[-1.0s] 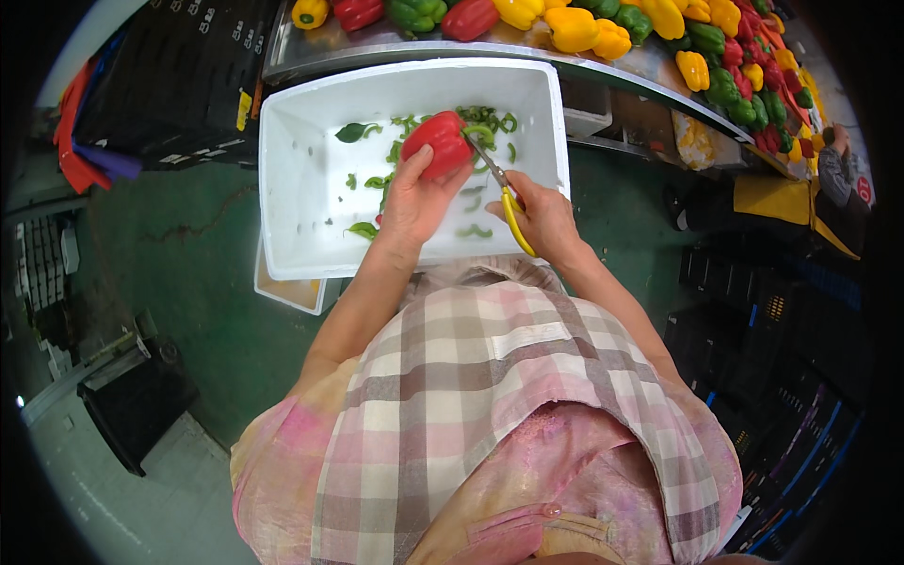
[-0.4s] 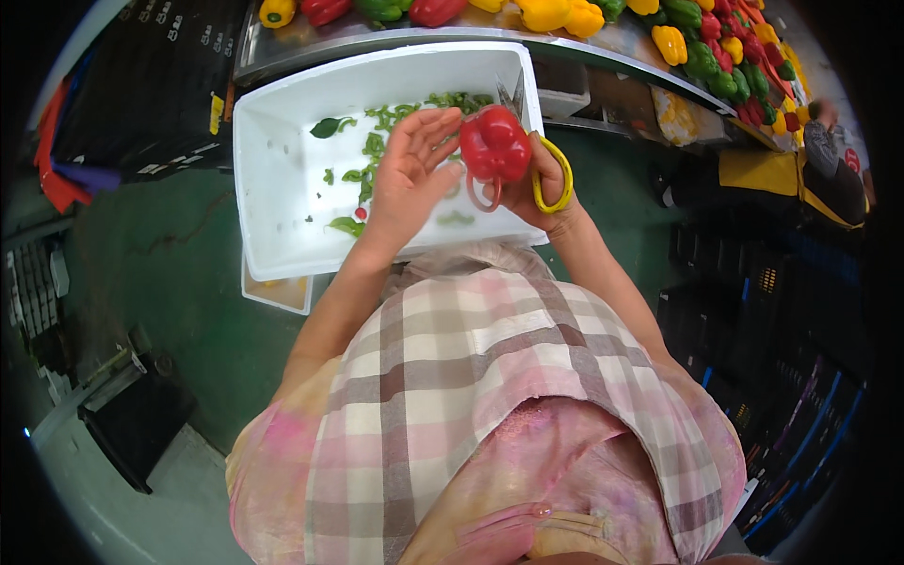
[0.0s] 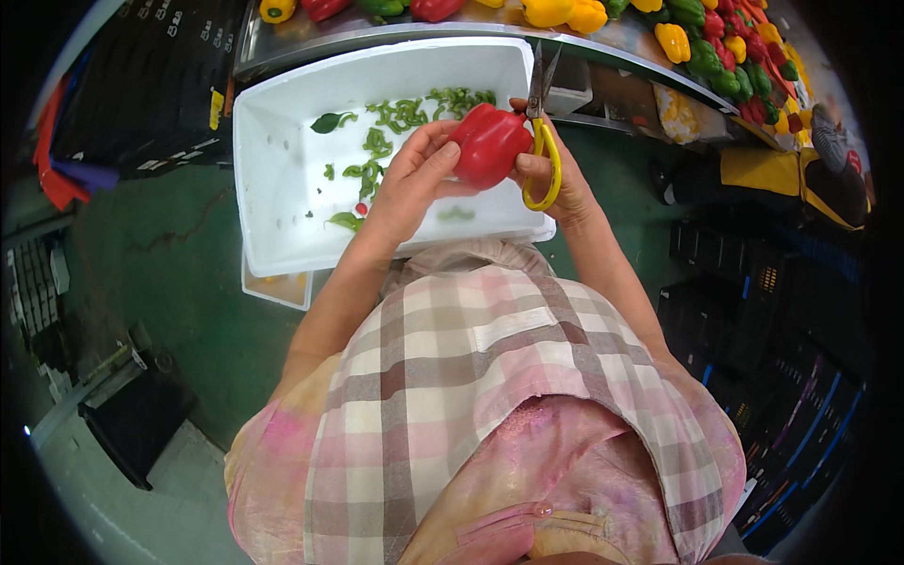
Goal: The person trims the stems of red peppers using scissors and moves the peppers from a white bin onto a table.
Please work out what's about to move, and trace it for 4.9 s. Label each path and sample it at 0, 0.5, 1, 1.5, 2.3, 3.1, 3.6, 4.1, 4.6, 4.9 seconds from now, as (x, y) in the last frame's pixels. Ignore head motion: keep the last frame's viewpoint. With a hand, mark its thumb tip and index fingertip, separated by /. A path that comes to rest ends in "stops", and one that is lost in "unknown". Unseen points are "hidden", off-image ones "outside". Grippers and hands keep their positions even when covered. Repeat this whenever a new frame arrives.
red bell pepper: (487, 145) (468, 138) (454, 147) hidden hidden hidden hidden hidden hidden hidden
yellow-handled scissors: (538, 131) (524, 130) (520, 144) (586, 167) (557, 169) (475, 182) (336, 288) (234, 350) (171, 417) (145, 427)
white foam bin: (386, 157) (386, 157) (386, 157) (386, 157) (387, 165) (278, 280) (242, 382) (209, 448) (189, 498) (161, 494)
left hand: (447, 141)/(462, 125) (468, 174)/(445, 112) (463, 166)/(448, 126) unknown
right hand: (521, 158)/(512, 104) (496, 159)/(502, 105) (501, 166)/(513, 120) (569, 173)/(579, 149) (533, 180)/(559, 144) (457, 207)/(438, 205) (336, 307)/(326, 297) (236, 365)/(237, 360) (177, 428)/(178, 424) (149, 439)/(152, 434)

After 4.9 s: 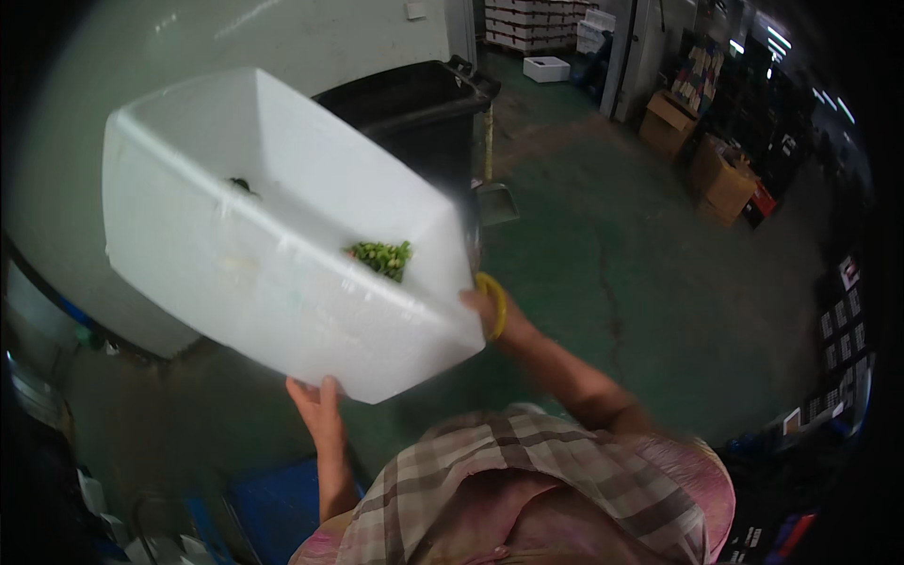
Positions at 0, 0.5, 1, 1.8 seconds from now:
yellow-handled scissors: (490, 299) (443, 120) (403, 125) (397, 115)
white foam bin: (294, 237) (353, 67) (396, 53) (321, 93)
left hand: (330, 381)/(300, 363) (314, 101)/(285, 87) (372, 46)/(354, 29) (303, 203)/(288, 187)
right hand: (461, 296)/(455, 290) (431, 103)/(410, 105) (403, 103)/(384, 109) (383, 117)/(375, 116)

